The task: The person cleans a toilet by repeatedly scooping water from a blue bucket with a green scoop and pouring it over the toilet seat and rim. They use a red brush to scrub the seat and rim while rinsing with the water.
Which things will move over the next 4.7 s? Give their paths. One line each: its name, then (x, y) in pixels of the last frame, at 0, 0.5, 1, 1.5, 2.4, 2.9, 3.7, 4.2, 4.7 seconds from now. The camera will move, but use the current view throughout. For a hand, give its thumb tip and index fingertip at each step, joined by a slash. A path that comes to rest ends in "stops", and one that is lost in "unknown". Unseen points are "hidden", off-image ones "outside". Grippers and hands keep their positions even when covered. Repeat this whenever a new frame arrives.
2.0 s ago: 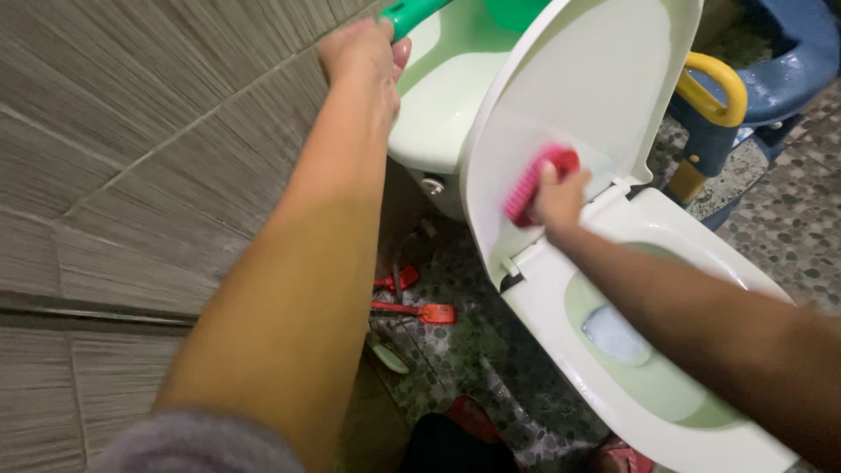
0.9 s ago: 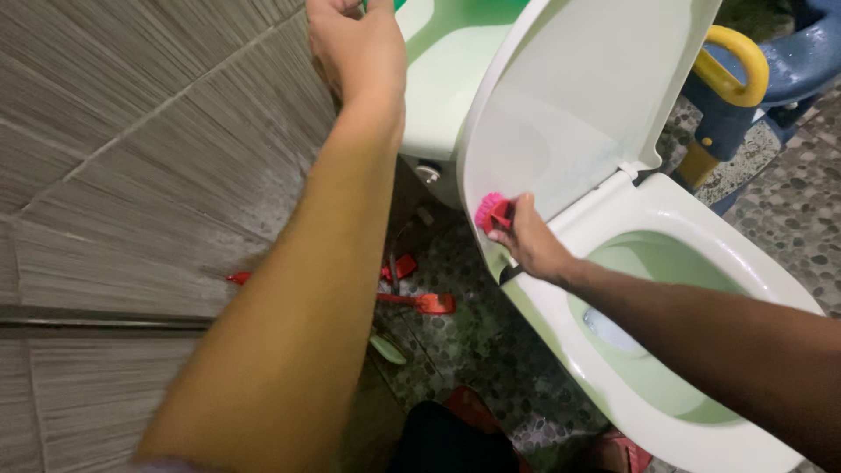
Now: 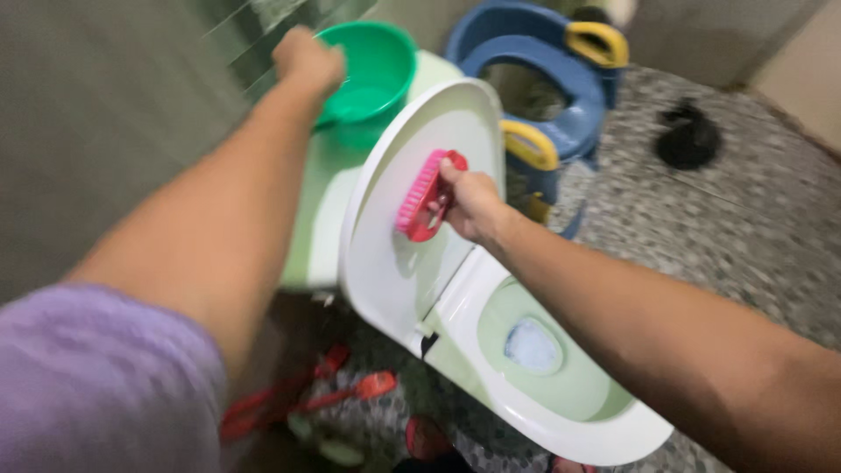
red scrub brush with pink bristles: (430, 196) (467, 172) (494, 184) (512, 207) (464, 234) (445, 256) (452, 223) (409, 204) (385, 243)
green plastic water scoop: (357, 81) (389, 96) (389, 96) hidden hidden hidden hidden hidden hidden
left hand: (333, 54)/(316, 52) (491, 58)/(483, 89) (518, 117)/(511, 123) (501, 219)/(500, 224) (470, 274)/(468, 273) (449, 307)/(452, 305) (456, 259)/(465, 256) (449, 285)/(456, 277) (462, 324)/(464, 320)
right hand: (443, 161)/(435, 173) (486, 138)/(476, 146) (487, 142)/(486, 146) (510, 180)/(512, 185) (479, 202)/(480, 207) (457, 235)/(459, 242) (463, 204)/(480, 208) (412, 226)/(420, 208) (398, 266)/(398, 247)

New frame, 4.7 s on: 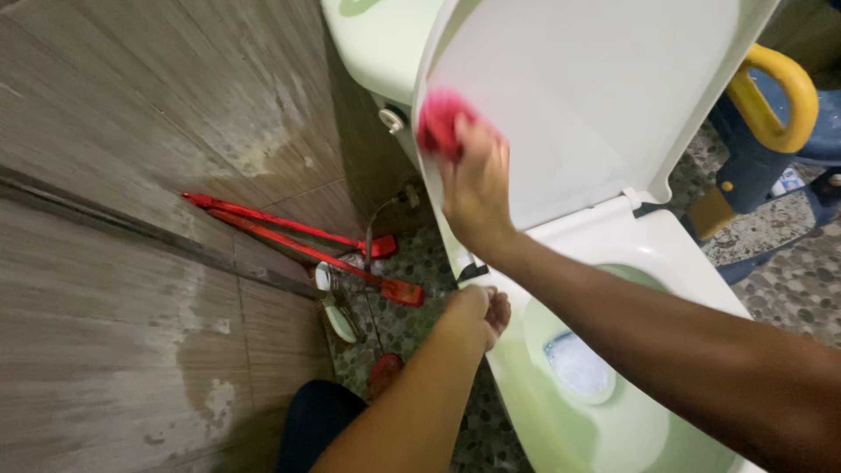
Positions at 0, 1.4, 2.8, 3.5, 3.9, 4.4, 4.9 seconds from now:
red scrub brush with pink bristles: (444, 126) (451, 165) (517, 236) (531, 225) (534, 231) (633, 152) (584, 177)
left hand: (488, 290)/(493, 288) (431, 289)/(438, 288) (435, 290)/(438, 288) (453, 293)/(459, 289) (463, 291)/(470, 288) (529, 253)/(532, 248) (561, 196)/(567, 196)
right hand: (444, 164)/(457, 140) (444, 189)/(455, 189) (527, 211)/(526, 205) (556, 236)/(551, 224) (533, 250)/(533, 237) (671, 136)/(671, 133) (610, 165)/(600, 168)

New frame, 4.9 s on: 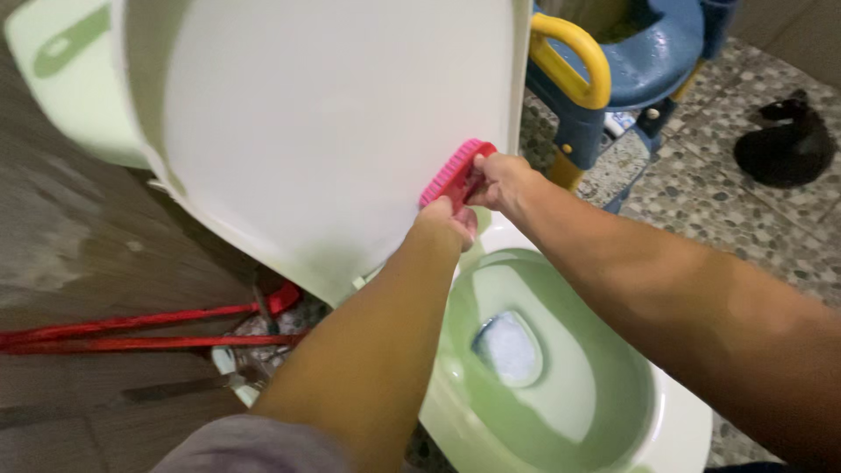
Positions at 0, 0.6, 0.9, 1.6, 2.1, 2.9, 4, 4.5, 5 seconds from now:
red scrub brush with pink bristles: (457, 176) (475, 156) (471, 123) (514, 180) (512, 131) (480, 145) (427, 91) (474, 108) (420, 160)
left hand: (443, 200)/(450, 197) (457, 167)/(464, 163) (455, 158)/(462, 159) (454, 252)/(436, 244) (507, 212)/(491, 208) (494, 175)/(487, 171) (431, 85)/(423, 84) (464, 99)/(470, 113) (418, 147)/(424, 149)
right hand: (477, 159)/(468, 164) (497, 127)/(496, 138) (495, 113)/(492, 124) (502, 174)/(515, 153) (504, 143)/(512, 124) (483, 173)/(463, 174) (521, 91)/(511, 78) (580, 75)/(579, 74) (482, 104)/(476, 81)

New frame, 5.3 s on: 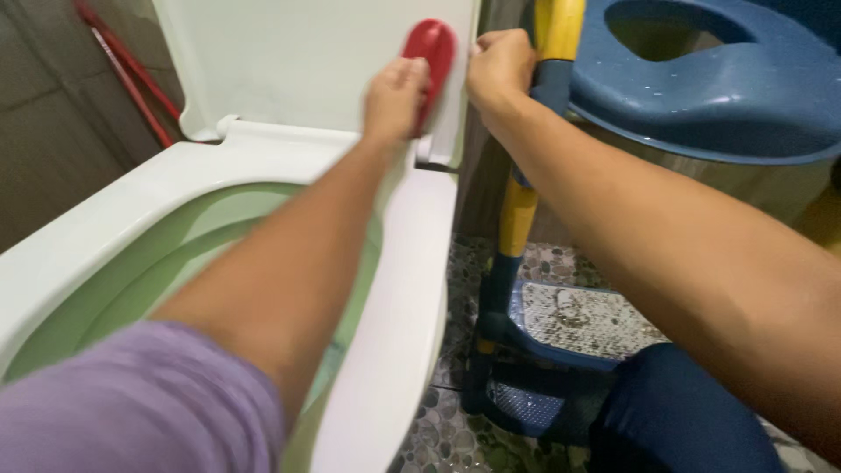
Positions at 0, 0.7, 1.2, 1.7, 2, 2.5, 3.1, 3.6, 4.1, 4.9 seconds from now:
red scrub brush with pink bristles: (424, 74) (311, 61) (375, 67) (289, 56) (335, 65) (333, 66) (353, 66) (373, 64) (406, 110) (428, 109)
left hand: (415, 61)/(424, 82) (292, 41)/(311, 54) (366, 50)/(377, 73) (275, 38)/(288, 57) (312, 50)/(325, 72) (314, 53)/(339, 52) (338, 50)/(349, 70) (346, 51)/(359, 62) (405, 108)/(390, 114) (438, 115)/(421, 118)
right hand: (480, 47)/(479, 45) (491, 48)/(492, 48) (496, 54)/(494, 53) (500, 50)/(499, 50) (492, 53)/(492, 54) (494, 54)/(493, 56) (494, 47)/(493, 46) (501, 42)/(501, 42) (499, 45)/(501, 47) (494, 45)/(497, 45)

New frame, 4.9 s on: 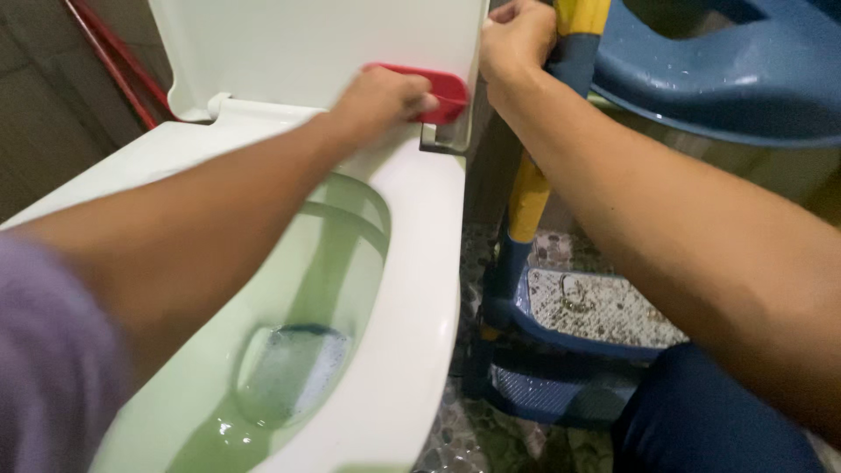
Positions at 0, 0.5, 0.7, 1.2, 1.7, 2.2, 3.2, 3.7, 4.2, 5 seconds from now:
red scrub brush with pink bristles: (418, 93) (390, 87) (261, 51) (218, 48) (206, 66) (206, 61) (205, 51) (186, 57) (203, 72) (362, 96)
left hand: (429, 99)/(410, 103) (400, 90)/(385, 99) (310, 71)/(302, 79) (195, 40)/(204, 64) (170, 26)/(187, 50) (170, 30)/(184, 55) (166, 32)/(189, 49) (185, 40)/(194, 64) (192, 38)/(196, 43) (384, 66)/(386, 76)
right hand: (488, 22)/(491, 22) (497, 24)/(500, 20) (498, 26)/(503, 22) (492, 28)/(492, 23) (481, 26)/(490, 21) (486, 32)/(491, 30) (478, 36)/(482, 36) (482, 37)/(484, 32) (468, 45)/(465, 26) (424, 70)/(411, 54)

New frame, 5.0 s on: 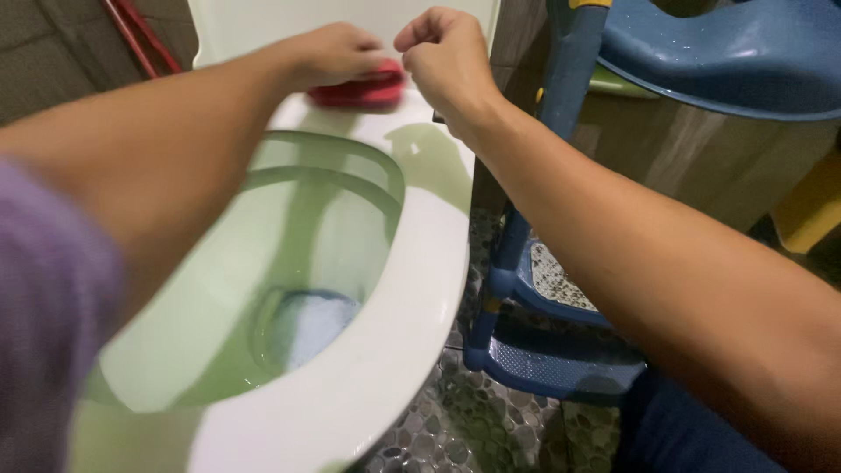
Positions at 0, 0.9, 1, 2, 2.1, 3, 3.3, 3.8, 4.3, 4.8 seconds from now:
red scrub brush with pink bristles: (357, 87) (278, 109) (270, 88) (253, 45) outside outside outside (266, 58) (314, 91) (267, 143)
left hand: (378, 56)/(381, 66) (125, 105)/(131, 92) (117, 113)/(127, 102) unknown
right hand: (418, 58)/(404, 43) (292, 127)/(293, 102) (272, 110)/(268, 84) (278, 74)/(259, 35) (236, 28)/outside outside outside (233, 54)/(258, 57) (290, 85)/(311, 82) (274, 160)/(278, 141)

